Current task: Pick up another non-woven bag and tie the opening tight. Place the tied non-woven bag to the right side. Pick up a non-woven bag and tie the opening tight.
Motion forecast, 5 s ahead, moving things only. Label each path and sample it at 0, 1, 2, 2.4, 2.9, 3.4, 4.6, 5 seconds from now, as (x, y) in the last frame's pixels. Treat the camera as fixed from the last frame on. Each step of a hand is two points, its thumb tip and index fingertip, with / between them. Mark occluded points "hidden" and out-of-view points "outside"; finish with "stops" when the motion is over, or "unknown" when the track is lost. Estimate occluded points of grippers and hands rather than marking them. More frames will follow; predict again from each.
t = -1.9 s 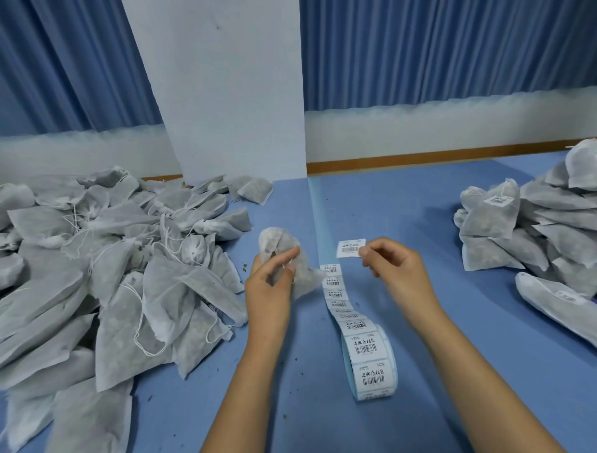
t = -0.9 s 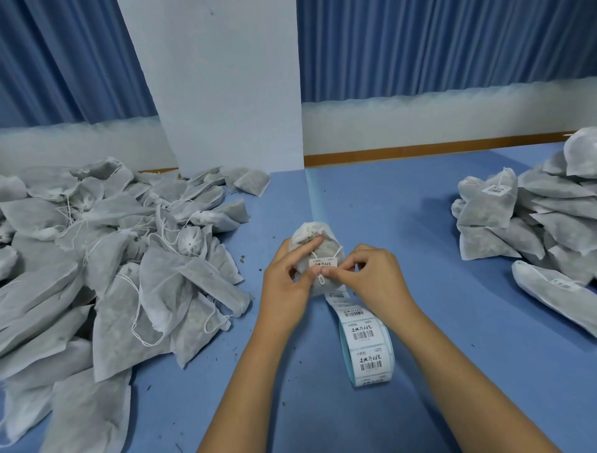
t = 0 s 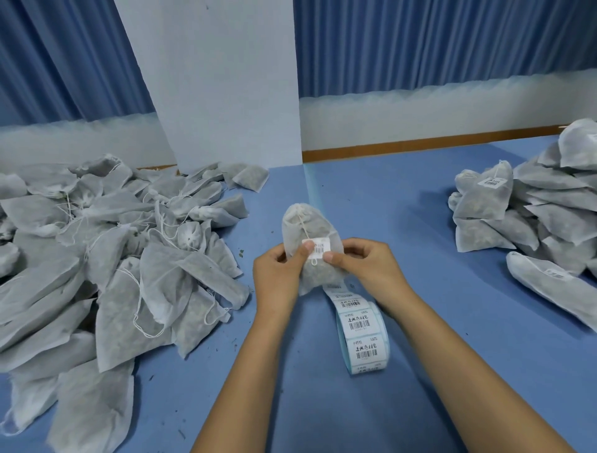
white non-woven drawstring bag: (312, 247) outside (561, 249) stops
white non-woven drawstring bag: (213, 277) (213, 277) (202, 264) (283, 255) (306, 255) (296, 271) (278, 272) (289, 283)
white barcode sticker: (317, 248) outside hidden hidden hidden hidden hidden hidden
left hand: (309, 243)/(310, 256) (571, 306)/(591, 288) (244, 279)/(230, 264) (268, 258)/(272, 244) (313, 266)/(309, 236) (306, 260)/(307, 261) (296, 257)/(306, 253) (308, 275)/(314, 274)
right hand: (324, 255)/(326, 252) outside (321, 269)/(322, 268) (323, 256)/(314, 262) (312, 263)/(309, 266) (317, 262)/(309, 272) (309, 265)/(303, 263) (313, 268)/(309, 271)

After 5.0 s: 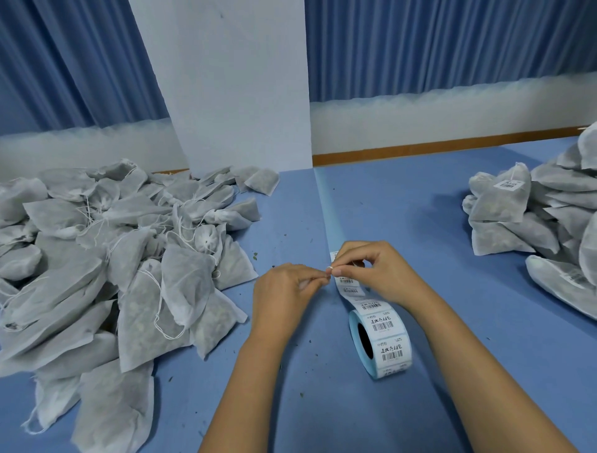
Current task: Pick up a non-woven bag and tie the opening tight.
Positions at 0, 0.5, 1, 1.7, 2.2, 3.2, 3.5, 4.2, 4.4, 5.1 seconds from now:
white non-woven drawstring bag: (304, 285) (301, 283) (299, 282) (313, 299) (312, 308) (305, 316) (305, 313) (302, 282) (303, 271) (309, 264)
left hand: (325, 277)/(330, 276) (321, 265)/(329, 264) (314, 259)/(317, 264) (323, 265)/(332, 274) (325, 269)/(338, 270) (318, 280)/(324, 243) (321, 301)/(325, 279) (295, 275)/(296, 289) (291, 265)/(303, 275) (321, 272)/(292, 219)
right hand: (331, 270)/(327, 273) (328, 258)/(323, 264) (327, 256)/(323, 262) (324, 268)/(330, 269) (333, 268)/(334, 270) (357, 236)/(353, 244) (372, 227)/(365, 234) (388, 216)/(385, 218) (333, 240)/(337, 241) (356, 255)/(346, 238)

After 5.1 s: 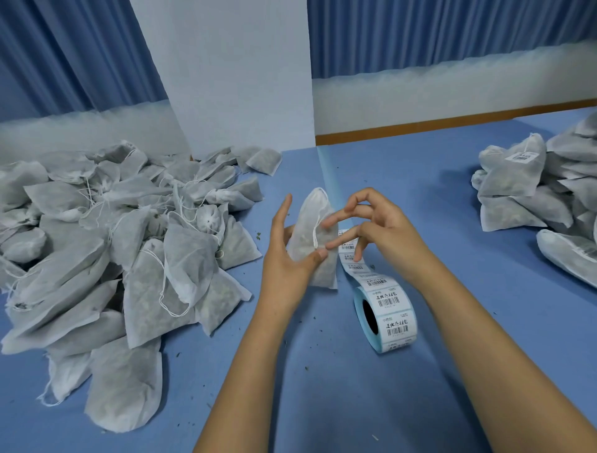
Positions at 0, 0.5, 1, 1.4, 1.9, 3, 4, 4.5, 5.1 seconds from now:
white non-woven drawstring bag: (312, 240) (306, 247) (303, 226) (343, 218) (339, 221) (317, 230) (310, 242) (319, 241) (330, 243)
white barcode sticker: (345, 234) (345, 234) (336, 226) (354, 231) (349, 236) (336, 231) (342, 229) (335, 230) (333, 243)
left hand: (325, 249)/(294, 195) (299, 242)/(319, 239) (295, 240)/(309, 221) (354, 229)/(354, 221) (343, 231)/(348, 227) (321, 225)/(324, 219) (306, 236)/(308, 212) (312, 243)/(320, 216) (328, 253)/(339, 218)
right hand: (361, 231)/(350, 213) (343, 258)/(354, 225) (354, 247)/(342, 234) (355, 238)/(345, 238) (351, 237)/(344, 236) (336, 233)/(339, 231) (355, 224)/(340, 228) (341, 235)/(344, 221) (329, 244)/(334, 225)

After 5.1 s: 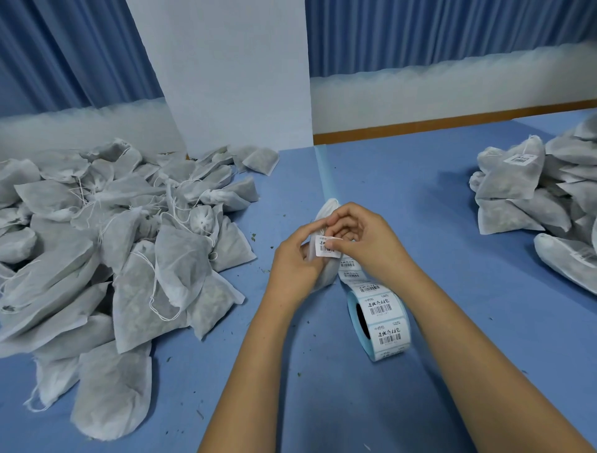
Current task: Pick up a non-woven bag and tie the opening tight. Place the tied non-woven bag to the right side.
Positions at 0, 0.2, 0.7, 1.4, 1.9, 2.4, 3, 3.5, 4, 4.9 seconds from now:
white non-woven drawstring bag: (325, 246) (326, 244) (327, 240) (324, 212) (522, 210) (569, 225) (563, 231) stops
white non-woven drawstring bag: (213, 302) (213, 302) (213, 302) (213, 302) (213, 302) (213, 302) (213, 302) (204, 298) (266, 258) (326, 269)
white barcode sticker: (327, 247) (327, 240) (323, 238) (317, 210) (497, 203) (539, 226) stops
left hand: (322, 256)/(334, 221) (326, 255)/(333, 220) (320, 238)/(310, 203) (316, 210)/(317, 233) (502, 217)/(479, 224) (546, 284)/(552, 267) (330, 200)/(344, 202) (213, 278)/(221, 264) (260, 218)/(265, 236) (342, 259)/(346, 261)
right hand: (324, 247)/(329, 228) (329, 247)/(334, 225) (326, 238)/(337, 222) (340, 234)/(342, 226) (537, 228)/(534, 227) (582, 258)/(572, 251) (341, 203)/(343, 204) (239, 289)/(233, 294) (279, 255)/(261, 258) (341, 250)/(342, 252)

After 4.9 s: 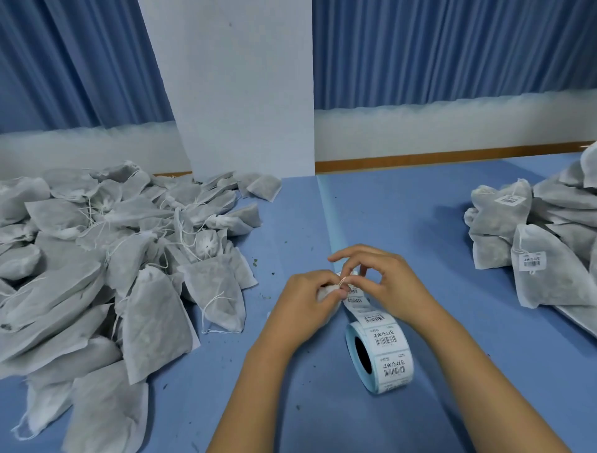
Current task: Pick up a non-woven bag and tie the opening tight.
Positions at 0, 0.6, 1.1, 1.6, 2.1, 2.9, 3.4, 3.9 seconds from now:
white non-woven drawstring bag: (327, 299) (307, 320) (312, 308) (322, 310) (322, 306) (319, 323) (320, 323) (316, 328)
left hand: (343, 289)/(347, 292) (336, 296)/(341, 303) (328, 282)/(338, 275) (341, 282)/(346, 284) (335, 275)/(338, 279) (335, 279)/(344, 284) (337, 280)/(347, 286) (326, 294)/(346, 276)
right hand: (343, 280)/(344, 282) (369, 256)/(367, 256) (340, 288)/(340, 289) (344, 278)/(343, 280) (336, 279)/(341, 283) (336, 283)/(343, 285) (342, 277)/(344, 278) (355, 267)/(354, 274)

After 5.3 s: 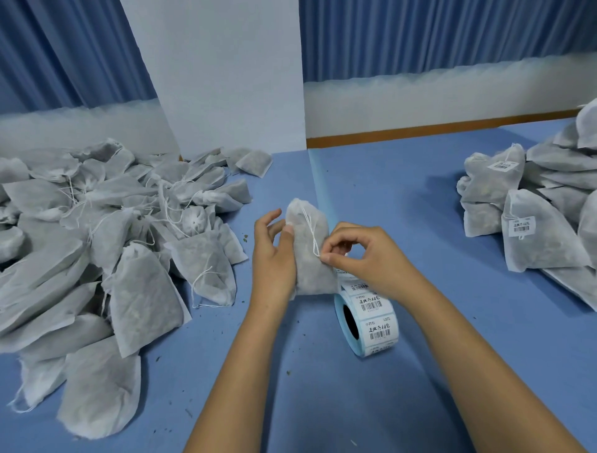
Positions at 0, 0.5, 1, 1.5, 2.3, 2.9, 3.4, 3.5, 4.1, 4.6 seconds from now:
white non-woven drawstring bag: (310, 248) (283, 232) (287, 241) (293, 234) (296, 236) (280, 247) (284, 249) (286, 253) (290, 250) (292, 249)
white barcode sticker: (337, 250) (337, 250) (327, 248) (321, 241) (320, 251) (305, 233) (344, 221) (341, 222) (319, 242) (346, 220)
left hand: (288, 224)/(283, 210) (291, 239)/(305, 237) (297, 244)/(302, 240) (313, 242)/(315, 234) (311, 242)/(313, 247) (288, 227)/(294, 229) (299, 228)/(300, 227) (299, 228)/(304, 232) (308, 235)/(310, 239) (305, 244)/(310, 222)
right hand: (321, 259)/(323, 261) (345, 261)/(365, 254) (334, 268)/(337, 254) (334, 251)/(330, 246) (326, 257)/(324, 252) (331, 230)/(330, 231) (348, 224)/(352, 223) (344, 227)/(346, 223) (336, 230)/(330, 237) (361, 221)/(360, 226)

